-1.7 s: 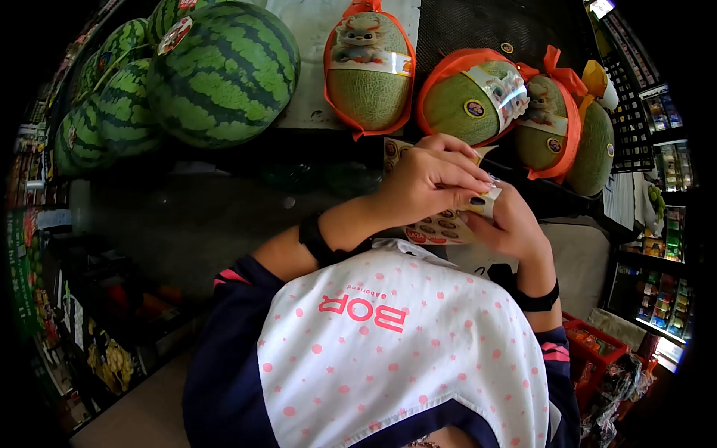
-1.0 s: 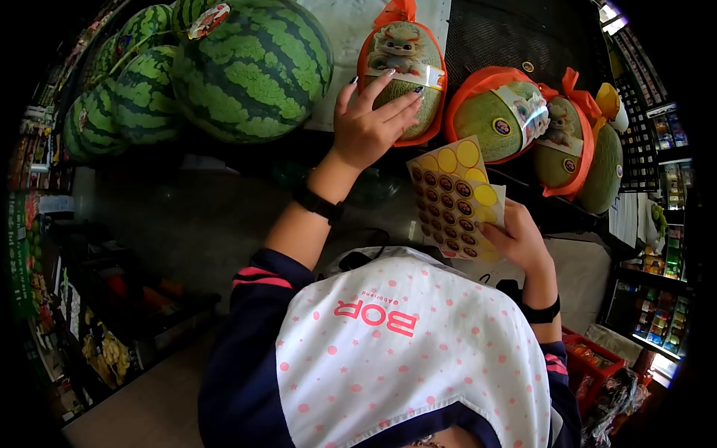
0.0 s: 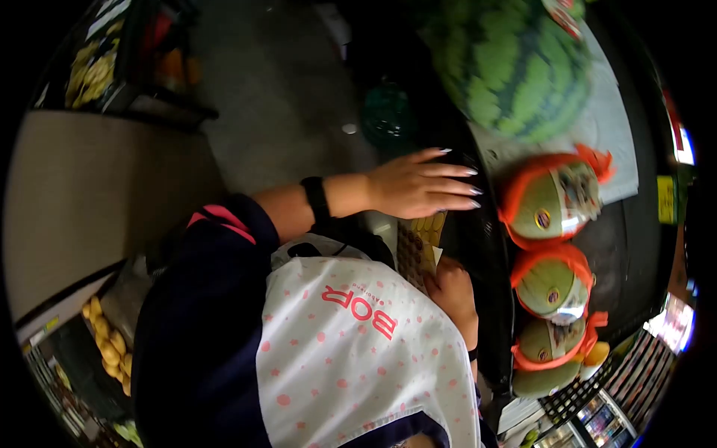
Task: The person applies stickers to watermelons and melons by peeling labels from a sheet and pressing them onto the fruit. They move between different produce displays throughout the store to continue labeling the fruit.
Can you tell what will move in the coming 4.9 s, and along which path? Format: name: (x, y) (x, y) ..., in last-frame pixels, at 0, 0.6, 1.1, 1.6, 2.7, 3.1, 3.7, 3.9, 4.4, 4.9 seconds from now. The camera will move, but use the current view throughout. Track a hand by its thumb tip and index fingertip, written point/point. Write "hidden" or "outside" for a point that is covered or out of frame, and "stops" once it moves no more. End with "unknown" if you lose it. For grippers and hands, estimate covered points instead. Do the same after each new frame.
sheet of dark oval stickers: (419, 246) (363, 170) (378, 166) (368, 159) (421, 267) (448, 380) (430, 438) (437, 438) (439, 444) outside
white-backed oval fruit label: (350, 129) (350, 129) (343, 133) (338, 128) (363, 183) (454, 325) outside outside outside hidden
left hand: (434, 201)/(465, 201) (309, 163)/(309, 161) (347, 140)/(340, 140) (338, 135)/(337, 135) (357, 174)/(366, 160) (452, 308)/(453, 307) (455, 439)/(454, 440) (454, 442)/(453, 443) outside outside
right hand: (428, 272)/(435, 269) (364, 177)/(367, 171) (379, 172)/(386, 167) (371, 167)/(374, 158) (418, 295)/(422, 290) (430, 395)/(434, 393) (429, 442)/(427, 441) (435, 444)/(433, 443) (443, 446)/(440, 446) outside

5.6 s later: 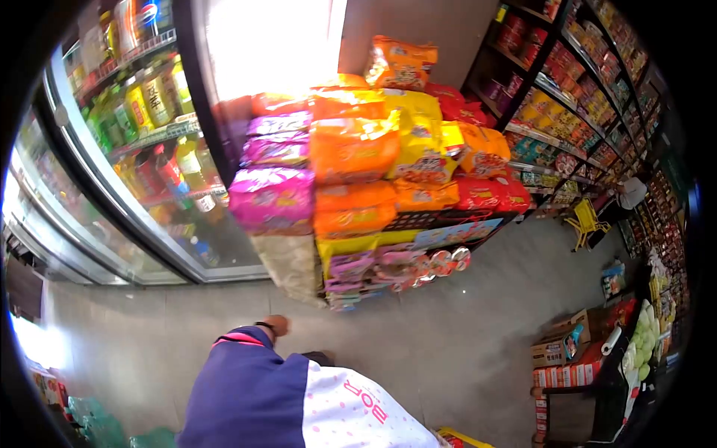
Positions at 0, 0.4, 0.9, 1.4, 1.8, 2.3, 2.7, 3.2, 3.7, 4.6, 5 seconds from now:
sheet of dark oval stickers: hidden hidden (552, 277) (575, 269) (593, 229) (588, 221) (571, 209) (552, 245) (523, 322) (264, 439) outside
sheet of red 8424 stickers: hidden hidden (553, 288) hidden hidden hidden hidden (551, 234) (520, 315) (240, 431) outside
white-backed oval fruit label: hidden hidden (542, 238) (589, 170) (610, 138) (613, 138) hidden hidden hidden hidden hidden
left hand: (270, 331)/(265, 328) (456, 299)/(457, 299) (541, 238)/(542, 233) (586, 168)/(584, 167) (609, 136)/(608, 135) (613, 139)/(614, 132) (592, 209)/(592, 208) (583, 263)/(583, 261) (544, 367)/(543, 367) outside outside
right hand: (438, 424)/(438, 425) (489, 410)/(489, 412) (559, 277)/(560, 278) (578, 269)/(578, 269) (595, 226)/(595, 228) (590, 219)/(589, 220) (573, 216)/(572, 216) (554, 244)/(551, 241) (523, 314)/(517, 314) (253, 431)/(249, 426) outside

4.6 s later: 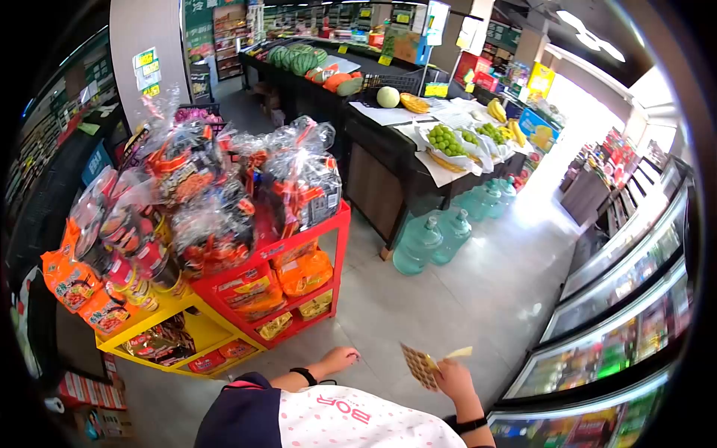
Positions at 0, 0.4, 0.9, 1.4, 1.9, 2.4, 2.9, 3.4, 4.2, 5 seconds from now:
sheet of dark oval stickers: (421, 366) (431, 251) (406, 189) (349, 140) (303, 126) (280, 116) (259, 105) (256, 93) (236, 71) (234, 68)
sheet of red 8424 stickers: (445, 361) (428, 238) (408, 170) (348, 145) (307, 131) (284, 118) (259, 100) (254, 90) (237, 68) (232, 63)
left hand: (354, 356)/(357, 354) (376, 278)/(378, 278) (384, 189)/(385, 186) (344, 129)/(344, 128) (297, 123)/(297, 122) (265, 129)/(265, 130) (255, 103)/(256, 104) (248, 93)/(248, 94) (232, 75)/(231, 71) (227, 73)/(227, 74)
right hand: (435, 369)/(439, 370) (442, 253)/(447, 253) (406, 177)/(411, 180) (345, 130)/(344, 134) (304, 121)/(302, 124) (277, 111)/(281, 112) (260, 101)/(264, 101) (255, 91)/(259, 91) (239, 69)/(239, 69) (236, 63)/(237, 63)

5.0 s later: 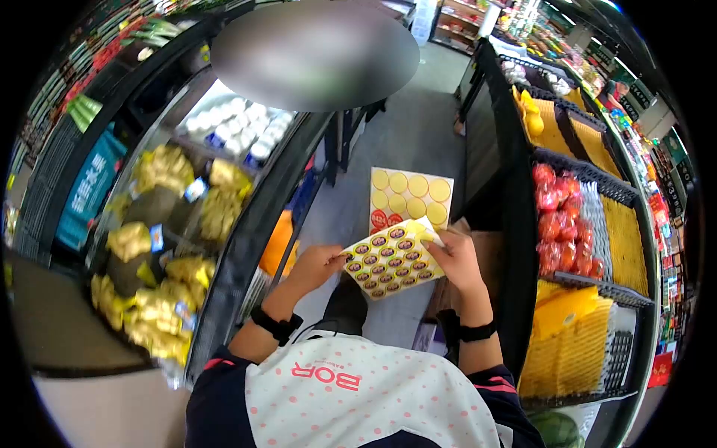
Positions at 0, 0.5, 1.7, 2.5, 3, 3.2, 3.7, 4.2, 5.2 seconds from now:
sheet of dark oval stickers: (394, 259) (435, 132) (441, 41) (438, 21) (442, 18) (443, 20) (457, 30) (486, 47) hidden
sheet of red 8424 stickers: (410, 205) (465, 120) (458, 45) (445, 32) (453, 24) (455, 28) (465, 36) (470, 41) (460, 40)
round red 8424 sticker: (395, 221) hidden (455, 44) hidden hidden hidden hidden hidden hidden
left hand: (345, 259)/(341, 258) (402, 126)/(402, 127) (432, 38)/(434, 40) (431, 20)/(431, 21) (434, 16)/(435, 18) (436, 18)/(437, 19) (450, 26)/(451, 27) (483, 46)/(484, 48) (498, 69)/(497, 69)
right hand: (428, 243)/(432, 239) (467, 135)/(471, 136) (460, 47)/(460, 48) (444, 29)/(444, 31) (453, 24)/(455, 26) (454, 28)/(455, 29) (466, 36)/(466, 37) (470, 39)/(469, 40) (461, 38)/(459, 39)

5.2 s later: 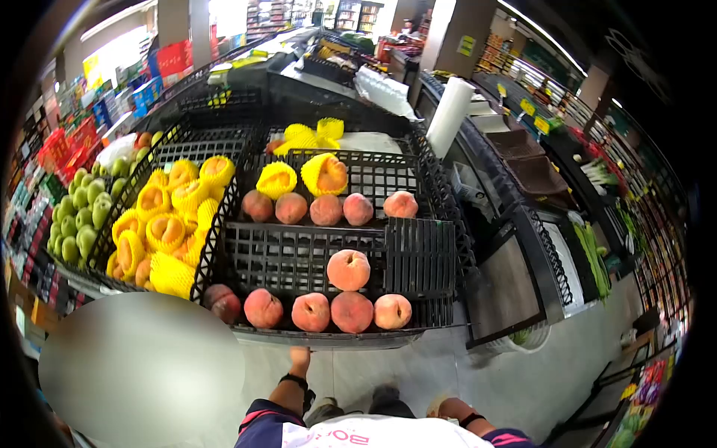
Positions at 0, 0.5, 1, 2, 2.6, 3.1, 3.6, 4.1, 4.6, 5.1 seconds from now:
sheet of red 8424 stickers: (437, 407) (442, 432) outside outside (605, 423) (618, 404) (626, 422) (630, 422) hidden hidden
round red 8424 sticker: hidden (437, 427) outside hidden hidden hidden hidden hidden hidden hidden
left hand: (304, 335)/(307, 336) (366, 395)/(368, 389) outside outside (602, 419)/(607, 422) (616, 400)/(619, 401) (627, 415)/(627, 416) (633, 414)/(633, 416) (636, 417)/(636, 418) unknown
right hand: (440, 410)/(441, 408) (444, 443)/(442, 439) outside outside (597, 436)/(601, 424) (614, 412)/(615, 404) (624, 428)/(626, 425) unknown

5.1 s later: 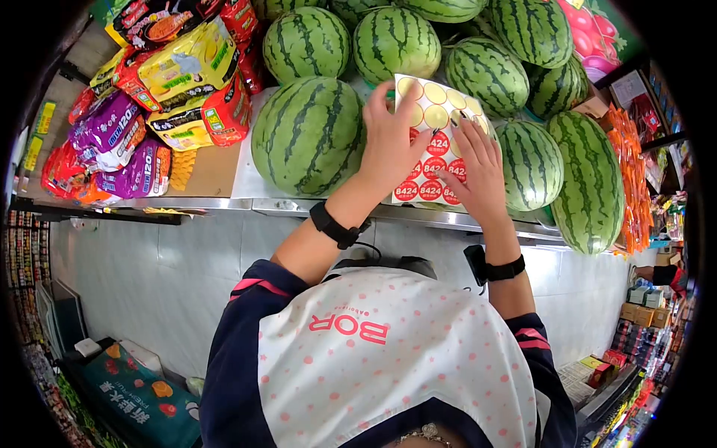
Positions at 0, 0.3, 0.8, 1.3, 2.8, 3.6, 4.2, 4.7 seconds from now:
sheet of red 8424 stickers: (439, 143) (445, 143) (444, 144) (449, 141) (421, 121) (441, 150) stops
round red 8424 sticker: (438, 143) (444, 142) (446, 142) (442, 139) hidden (306, 140) hidden hidden
left hand: (425, 123)/(407, 73) (436, 160)/(442, 131) (438, 153)/(445, 141) (434, 147)/(447, 129) (304, 107)/(299, 97) (303, 168)/(305, 134) (337, 108)/(329, 66) (345, 116)/(338, 64)
right hand: (439, 172)/(455, 127) (440, 171)/(464, 119) (441, 177)/(463, 121) (441, 178)/(464, 122) (434, 176)/(461, 127) (444, 181)/(470, 135) stops

